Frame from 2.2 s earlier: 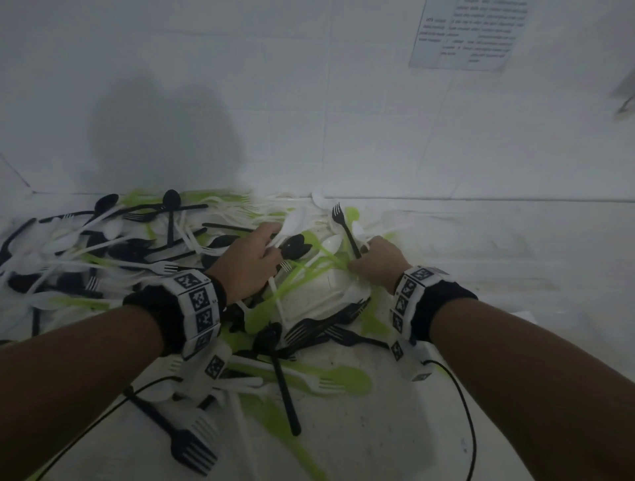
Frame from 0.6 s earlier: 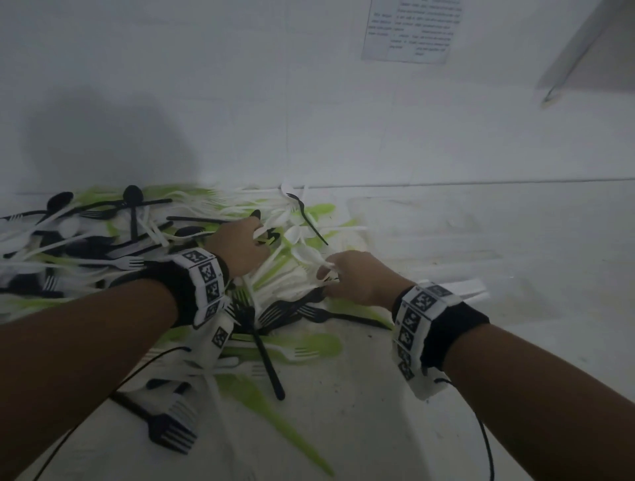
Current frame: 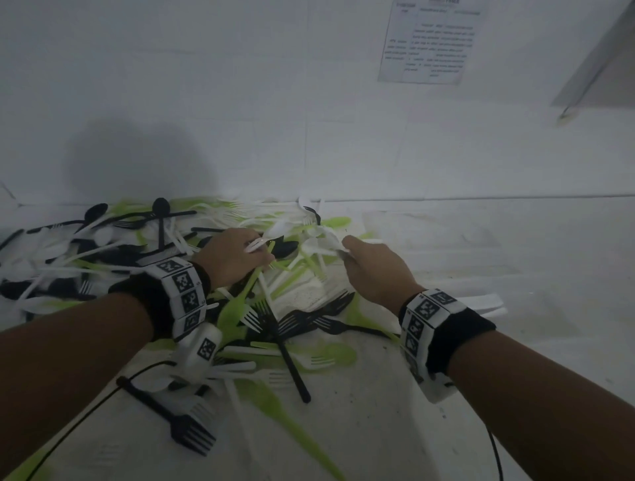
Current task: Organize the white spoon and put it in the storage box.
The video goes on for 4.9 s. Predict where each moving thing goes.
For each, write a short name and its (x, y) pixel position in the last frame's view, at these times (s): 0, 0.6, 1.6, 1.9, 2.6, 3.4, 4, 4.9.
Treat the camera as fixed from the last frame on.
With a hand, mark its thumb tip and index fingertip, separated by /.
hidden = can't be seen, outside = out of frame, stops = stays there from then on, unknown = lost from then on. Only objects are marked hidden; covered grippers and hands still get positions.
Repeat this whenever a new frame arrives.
bunch of white spoons: (268, 236) (309, 249) (272, 188) (272, 190) (263, 206) (305, 208) (304, 207) (317, 211)
bunch of white spoons: (328, 243) (356, 231) (325, 242) (331, 206) (321, 217) (348, 203) (335, 213) (345, 213)
left hand: (273, 254)/(260, 263) (307, 257)/(292, 259) (284, 200)/(282, 211) (288, 206)/(290, 215) (286, 223)/(287, 229) (299, 225)/(291, 230) (296, 228)/(292, 222) (327, 237)/(311, 223)
right hand: (343, 253)/(350, 258) (358, 247)/(365, 254) (332, 260)/(342, 267) (324, 222)/(332, 234) (306, 236)/(308, 246) (347, 220)/(352, 224) (331, 229)/(336, 236) (339, 234)/(348, 239)

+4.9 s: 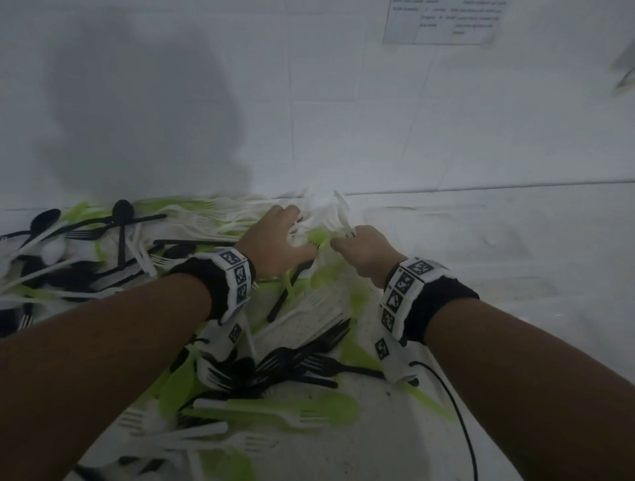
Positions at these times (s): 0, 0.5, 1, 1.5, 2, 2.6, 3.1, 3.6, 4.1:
bunch of white spoons: (306, 218) (316, 236) (303, 209) (170, 197) (144, 270) (267, 298) (250, 294) (253, 317) (260, 317)
bunch of white spoons: (340, 218) (349, 224) (344, 237) (309, 237) (353, 268) (335, 327) (326, 328) (338, 311) (356, 298)
left hand: (318, 250)/(299, 233) (293, 238)/(309, 235) (288, 212)/(281, 201) (177, 219)/(168, 217) (163, 293)/(159, 287) (312, 304)/(306, 315) (280, 305)/(272, 327) (295, 319)/(295, 336) (277, 322)/(286, 314)
right hand: (334, 243)/(344, 251) (352, 249)/(350, 250) (350, 257)/(353, 261) (316, 260)/(324, 248) (347, 288)/(355, 298) (323, 357)/(324, 379) (309, 348)/(300, 359) (303, 331)/(308, 347) (318, 314)/(316, 316)

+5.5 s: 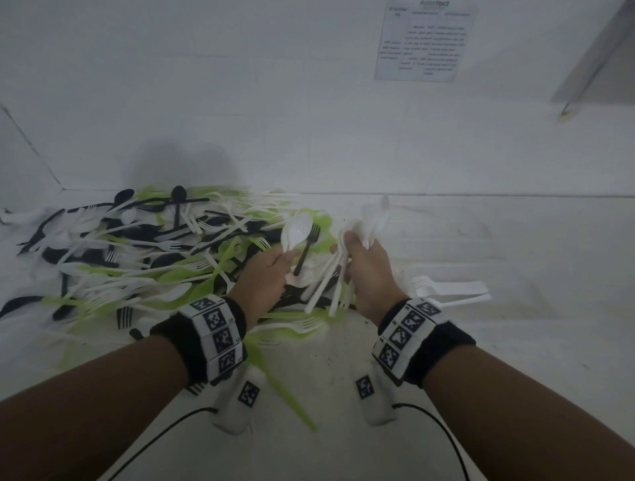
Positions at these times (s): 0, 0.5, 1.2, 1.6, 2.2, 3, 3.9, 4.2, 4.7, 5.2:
bunch of white spoons: (293, 238) (292, 232) (299, 265) (289, 260) (285, 261) (291, 242) (279, 248) (268, 246) (254, 242) (258, 247)
bunch of white spoons: (368, 233) (345, 232) (331, 224) (327, 226) (324, 236) hidden hidden hidden hidden hidden
left hand: (293, 247)/(302, 261) (295, 244)/(292, 265) (301, 250)/(321, 253) (299, 247)/(327, 242) (293, 246)/(316, 250) (305, 238)/(301, 235) (281, 220)/(278, 222) (273, 220)/(274, 220) (251, 228)/(254, 237) (264, 216)/(288, 246)
right hand: (349, 233)/(340, 235) (323, 235)/(311, 244) (306, 229)/(297, 235) (286, 239)/(292, 244) (283, 237)/(293, 251) (297, 245)/(284, 254) (300, 247)/(286, 221) (281, 259)/(280, 219) (288, 248)/(273, 233) (250, 239)/(235, 239)

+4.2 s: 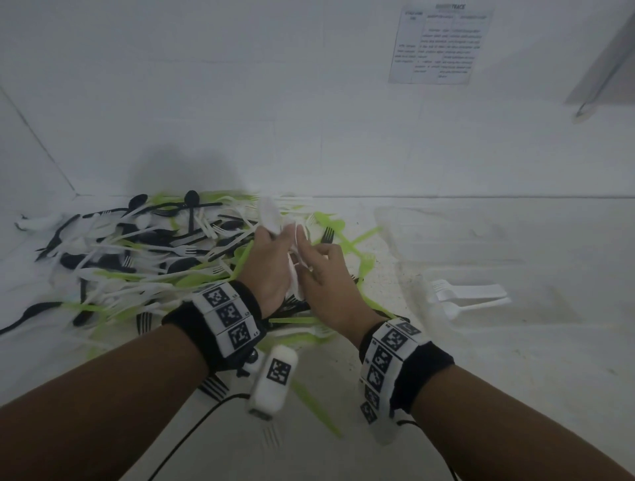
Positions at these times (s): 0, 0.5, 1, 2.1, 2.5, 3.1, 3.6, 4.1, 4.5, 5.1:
bunch of white spoons: (288, 250) (273, 246) (278, 252) (372, 249) (496, 275) (484, 289) (474, 299) (474, 295) (456, 290) (469, 295)
left hand: (293, 224)/(293, 225) (271, 232)/(274, 241) (285, 221)/(310, 251) (361, 254)/(366, 243) (494, 296)/(486, 257) (448, 298)/(457, 269) (448, 290)/(458, 270) (465, 293)/(463, 265) (462, 315)/(459, 265) (452, 307)/(459, 270)
right hand: (301, 264)/(300, 223) (308, 252)/(293, 237) (272, 244)/(256, 244) (394, 271)/(391, 261) (504, 281)/(507, 279) (502, 292)/(505, 293) (493, 304)/(481, 296) (483, 306)/(487, 291) (455, 308)/(466, 306) (495, 304)/(494, 306)

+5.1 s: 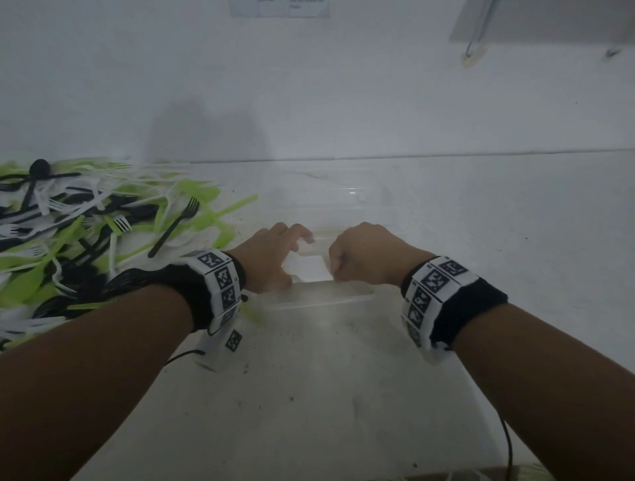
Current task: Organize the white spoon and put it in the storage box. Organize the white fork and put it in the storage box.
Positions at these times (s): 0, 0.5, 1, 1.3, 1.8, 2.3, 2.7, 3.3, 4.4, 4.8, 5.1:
bunch of white spoons: (309, 267) (310, 267) (291, 269) stops
left hand: (295, 280)/(310, 239) (303, 283)/(309, 230) (146, 230)/(124, 204) (38, 259)/(23, 242) outside/(3, 263) (43, 302)/(66, 263) (4, 297)/(20, 291) outside outside outside outside
right hand: (340, 275)/(337, 277) (338, 273)/(335, 276) (177, 204)/(206, 178) (69, 227)/(135, 210) (28, 287)/(56, 260) (87, 269)/(125, 240) (60, 259)/(57, 242) outside/(6, 304) outside/(6, 316) (1, 303)/outside outside/(11, 292)

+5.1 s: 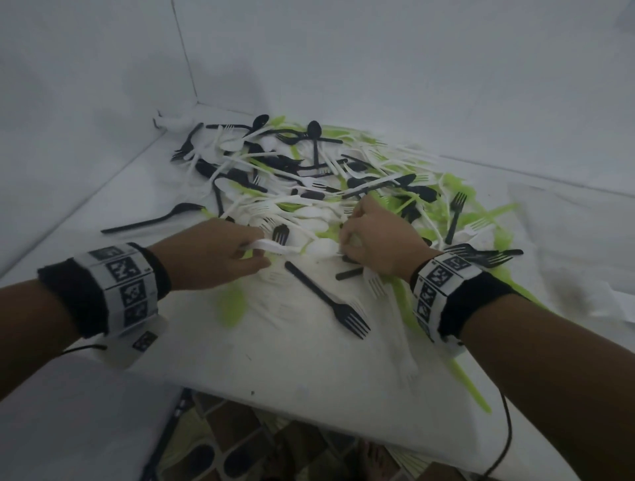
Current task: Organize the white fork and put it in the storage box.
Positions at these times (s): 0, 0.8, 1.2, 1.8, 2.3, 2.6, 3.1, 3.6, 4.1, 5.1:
bunch of white spoons: (272, 247) (357, 249) (368, 252) (369, 160) (296, 161) (279, 157) (139, 181) (135, 208) (170, 245) (161, 213)
bunch of white spoons: (326, 248) (397, 193) (435, 217) (403, 239) (360, 190) (316, 163) (280, 177) (260, 178) (226, 244) (262, 205)
left hand: (270, 261)/(250, 262) (350, 248)/(350, 244) (365, 253)/(365, 247) (372, 165)/(362, 173) (305, 175)/(299, 171) (295, 168)/(300, 176) (166, 179)/(164, 195) (149, 220)/(152, 219) (182, 262)/(166, 267) (156, 231)/(163, 233)
right hand: (341, 247)/(345, 245) (405, 203)/(404, 218) (441, 229)/(452, 245) (406, 253)/(417, 259) (353, 198)/(365, 217) (288, 182)/(283, 183) (283, 192)/(292, 200) (269, 191)/(276, 200) (229, 275)/(244, 270) (277, 217)/(286, 218)

